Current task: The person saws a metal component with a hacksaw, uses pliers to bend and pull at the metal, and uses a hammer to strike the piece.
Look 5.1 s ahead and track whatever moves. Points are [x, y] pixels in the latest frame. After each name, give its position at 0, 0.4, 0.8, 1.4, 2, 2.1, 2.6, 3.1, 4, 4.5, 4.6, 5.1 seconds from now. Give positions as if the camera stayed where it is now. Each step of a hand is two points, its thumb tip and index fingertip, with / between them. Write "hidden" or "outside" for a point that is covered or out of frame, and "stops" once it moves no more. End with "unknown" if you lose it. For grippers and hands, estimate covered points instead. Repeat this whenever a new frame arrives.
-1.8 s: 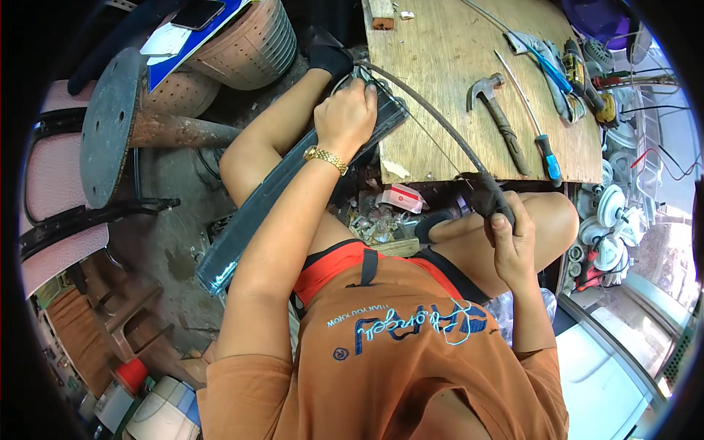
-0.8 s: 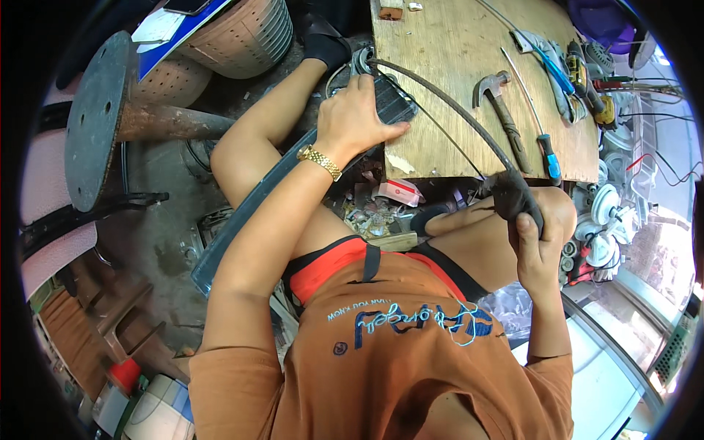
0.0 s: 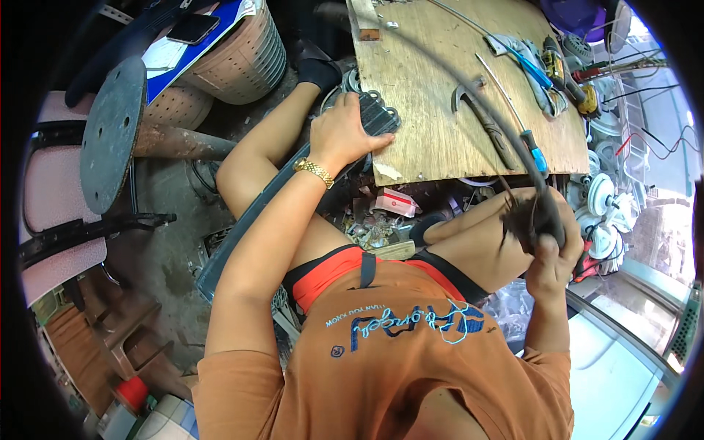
hacksaw with cloth-wrapped handle: [498, 119] [390, 68] [380, 71] [377, 76] [391, 94] [401, 90] [415, 108] [397, 88] [399, 86] [423, 110] [397, 94] [389, 89]
long dark finned metal coil: [268, 198] [268, 197] [269, 197] [269, 198] [266, 197] [270, 196] [265, 195] [268, 200] [266, 197] [273, 191] [278, 190] [280, 188]
right hand: [534, 233]/[523, 208] [425, 118]/[423, 132] [412, 115]/[412, 127] [408, 119]/[410, 126] [424, 144]/[426, 148] [435, 142]/[435, 148] [458, 166]/[457, 173] [435, 140]/[435, 140] [435, 146]/[434, 148] [457, 173]/[460, 177] [435, 156]/[440, 157] [420, 146]/[421, 147]

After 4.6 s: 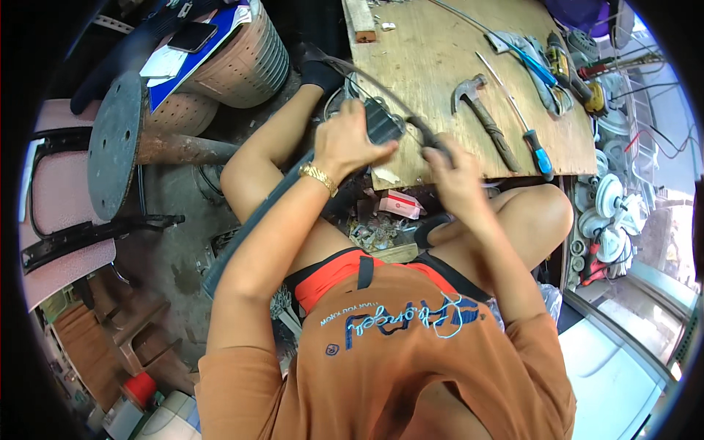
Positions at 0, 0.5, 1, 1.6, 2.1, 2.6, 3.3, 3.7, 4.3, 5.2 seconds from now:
hacksaw with cloth-wrapped handle: [389, 97] [382, 92] [380, 87] [390, 104] [389, 114] [393, 116] [392, 132] [419, 107] [416, 127] [404, 106]
long dark finned metal coil: [277, 195] [278, 193] [278, 192] [280, 187] [278, 184] [302, 160] [337, 175] [330, 179] [301, 159] [289, 165]
left hand: [395, 144]/[356, 110] [393, 150]/[355, 116] [394, 148]/[358, 110] [392, 147]/[356, 113] [392, 150]/[354, 118] [376, 126]/[349, 102] [372, 126]/[346, 108] [377, 120]/[350, 109] [381, 120]/[355, 107] [379, 110]/[349, 102]
right hand: [429, 159]/[435, 160] [415, 149]/[416, 150] [411, 145]/[414, 145] [419, 154]/[419, 153] [423, 172]/[428, 173] [426, 175]/[430, 165] [426, 195]/[431, 181] [454, 161]/[442, 177] [448, 190]/[450, 189] [443, 164]/[445, 169]

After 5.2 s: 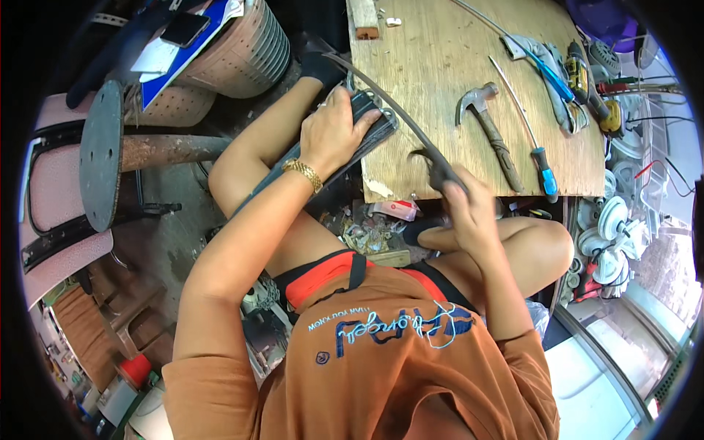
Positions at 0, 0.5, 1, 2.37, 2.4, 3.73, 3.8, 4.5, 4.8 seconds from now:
hacksaw with cloth-wrapped handle: [405, 118] [400, 104] [412, 121] [409, 110] [420, 121] [436, 81] [436, 78] [419, 108] [436, 122]
long dark finned metal coil: [280, 170] [277, 178] [268, 185] hidden hidden [275, 175] [275, 172] [270, 185] [273, 182]
right hand: [441, 187]/[444, 190] [437, 168]/[436, 172] [456, 187]/[446, 192] [454, 180]/[445, 183] [466, 198]/[454, 199] [494, 136]/[465, 158] [497, 133]/[468, 157] [469, 183]/[464, 196] [483, 190]/[483, 206]

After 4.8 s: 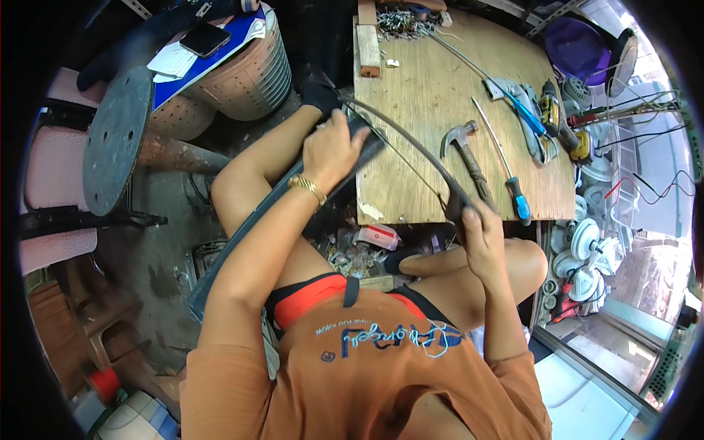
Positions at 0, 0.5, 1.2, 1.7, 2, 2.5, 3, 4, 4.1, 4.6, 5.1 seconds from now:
hacksaw with cloth-wrapped handle: [421, 151] [448, 130] [393, 161] stops
long dark finned metal coil: [269, 203] [271, 202] [273, 207] [284, 220] [286, 221] [286, 214] [304, 206] [289, 213] [285, 214] [281, 227] [277, 243]
pliers with black and yellow handles: hidden hidden hidden hidden hidden hidden [511, 258] [504, 249] [508, 248] [617, 280] [602, 190]
left hand: [365, 133]/[338, 129] [372, 140]/[346, 129] [369, 163]/[341, 141] [391, 206]/[357, 161] [383, 201]/[356, 162] [371, 187]/[351, 151] [368, 190]/[348, 148] [377, 197]/[356, 149] [379, 199]/[363, 148] [383, 226]/[363, 161] [380, 251]/[365, 184]
right hand: [461, 207]/[461, 222] [511, 179]/[485, 203] [425, 231]/[433, 208] [408, 178]/[411, 159] [408, 183]/[410, 163] [561, 282]/[560, 275] [485, 264]/[495, 258] [504, 263]/[506, 258] [501, 271]/[504, 266] [606, 305]/[594, 298] [593, 274]/[596, 241]

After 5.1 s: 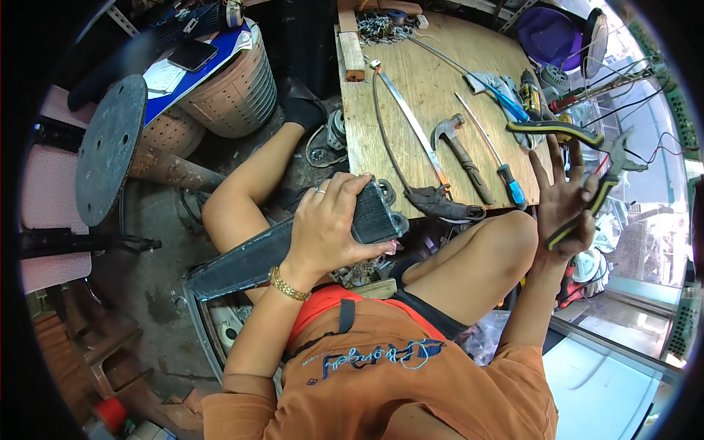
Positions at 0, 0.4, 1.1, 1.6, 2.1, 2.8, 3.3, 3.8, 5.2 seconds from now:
long dark finned metal coil: [279, 244] [284, 248] [287, 239] [287, 241] [287, 240] [297, 250] [289, 240] [298, 249] [267, 242]
pliers with black and yellow handles: [594, 159] [592, 140] [445, 195] [439, 190] [441, 197] [441, 183] [443, 195] [452, 182] [469, 228]
left hand: [385, 246]/[366, 177] [392, 253]/[377, 186] [391, 234]/[370, 171] [393, 239]/[373, 176] [390, 240]/[374, 178] [370, 250]/[370, 182] [395, 229]/[373, 170] [386, 266]/[387, 194] [360, 195]/[331, 150]
right hand: [599, 240]/[596, 209] [599, 203]/[594, 161] [470, 233]/[452, 216] [474, 216]/[454, 198] [477, 222]/[455, 201] [472, 182]/[475, 177] [470, 236]/[462, 212] [480, 174]/[480, 165] [497, 257]/[491, 259]

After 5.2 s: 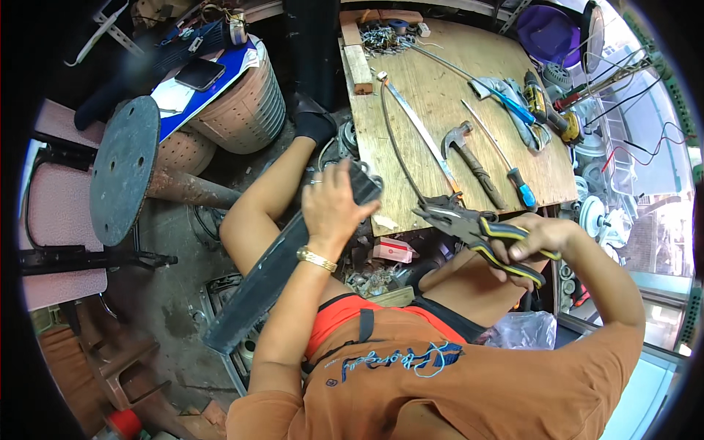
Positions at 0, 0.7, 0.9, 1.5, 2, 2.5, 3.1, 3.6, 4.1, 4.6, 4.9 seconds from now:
hacksaw with cloth-wrapped handle: [403, 164] [403, 164] [403, 164] [403, 164] [403, 164] [403, 164] [442, 159] [414, 195] [394, 208] [408, 199] [406, 200]
long dark finned metal coil: [286, 255] [297, 259] [297, 259] [297, 259] [297, 259] [313, 252] [289, 240] [289, 240] [312, 252] [311, 240] [329, 222]
pliers with black and yellow handles: [484, 234] [413, 194] [409, 207] [518, 184] [518, 165] [516, 156] stops
small metal tube piece: [419, 212] [358, 176] [294, 208] [192, 232] hidden hidden hidden hidden hidden hidden hidden
left hand: [376, 206]/[345, 163] [364, 184]/[357, 174] [296, 220]/[289, 215] [198, 231]/[195, 228] [206, 257]/[198, 248] [365, 230]/[339, 170] [377, 225]/[358, 169] [371, 215]/[348, 166] [371, 199]/[351, 179] [364, 207]/[350, 200] [368, 206]/[350, 192]
right hand: [512, 260]/[506, 262] [437, 231]/[435, 209] [434, 253]/[428, 232] [521, 187]/[517, 179] [512, 186]/[523, 171] [484, 190]/[493, 167] [464, 232]/[468, 210] [444, 269]/[451, 256] [435, 280]/[442, 263] [446, 262]/[450, 245] [442, 267]/[448, 251]

